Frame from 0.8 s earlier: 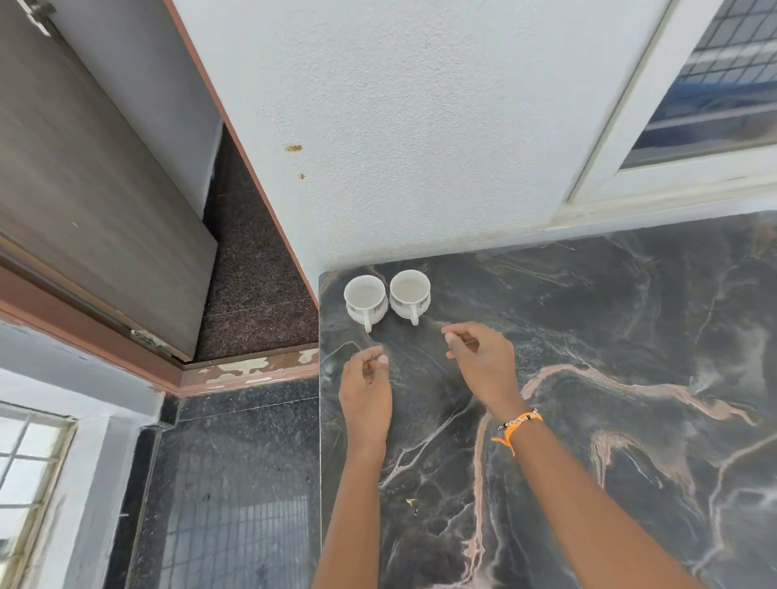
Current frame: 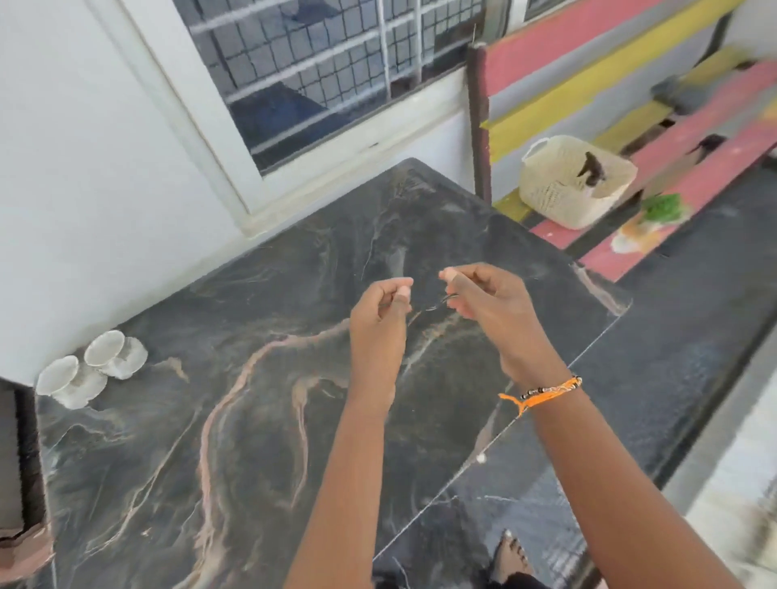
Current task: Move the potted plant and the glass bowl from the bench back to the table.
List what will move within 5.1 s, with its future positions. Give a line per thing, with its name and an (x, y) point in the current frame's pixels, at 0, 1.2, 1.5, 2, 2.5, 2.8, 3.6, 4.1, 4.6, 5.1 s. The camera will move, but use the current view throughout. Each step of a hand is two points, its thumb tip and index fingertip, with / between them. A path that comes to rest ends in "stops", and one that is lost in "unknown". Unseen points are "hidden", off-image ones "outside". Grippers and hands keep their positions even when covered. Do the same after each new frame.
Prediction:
small green potted plant: (657, 214) (657, 214) (657, 214) (658, 211) (661, 207) (666, 203) (630, 195) (535, 211) (431, 218) (359, 196)
clear glass bowl: hidden (676, 206) (676, 206) (669, 211) (669, 212) (678, 208) (646, 189) (547, 198) (451, 204) (394, 194)
left hand: (404, 288)/(417, 279) (711, 174)/(722, 173) (695, 187)/(696, 186) (670, 207)/(646, 216) (664, 209)/(653, 205) (667, 205)/(658, 202) (630, 196)/(614, 192) (525, 220)/(527, 213) (424, 229)/(420, 222) (351, 204)/(350, 195)
right hand: (446, 269)/(437, 279) (754, 180)/(747, 175) (721, 199)/(714, 195) (694, 213)/(691, 214) (689, 216)/(686, 216) (690, 216)/(705, 210) (662, 193)/(682, 193) (565, 195)/(576, 195) (468, 205)/(474, 203) (407, 199)/(415, 197)

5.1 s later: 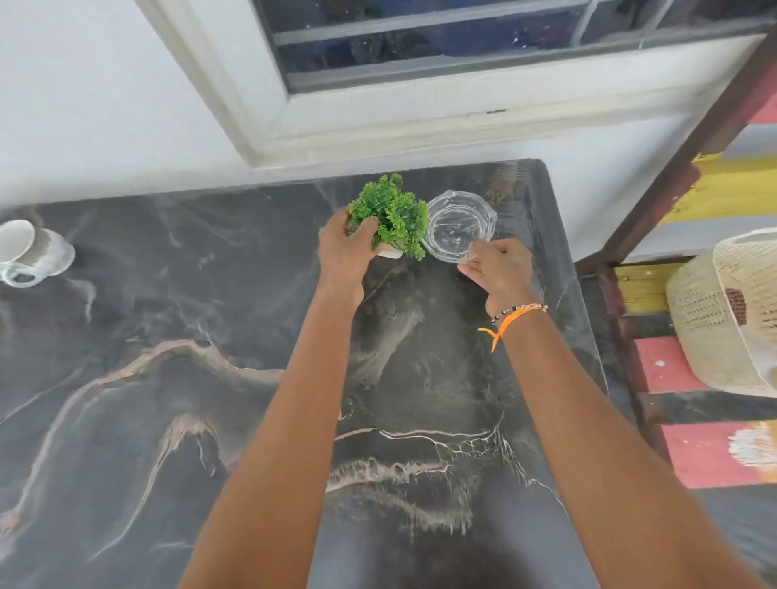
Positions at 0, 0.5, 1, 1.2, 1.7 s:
small green potted plant: (388, 217) (380, 204) (381, 203) (381, 202) (374, 208)
clear glass bowl: (458, 226) (444, 218) (441, 217) (441, 216) (436, 223)
left hand: (373, 221)/(376, 208) (387, 213)/(357, 195) (382, 230)/(348, 194) (383, 228)/(352, 197) (327, 261)/(329, 245)
right hand: (473, 245)/(483, 252) (455, 235)/(465, 244) (424, 252)/(459, 203) (426, 249)/(461, 204) (415, 247)/(425, 232)

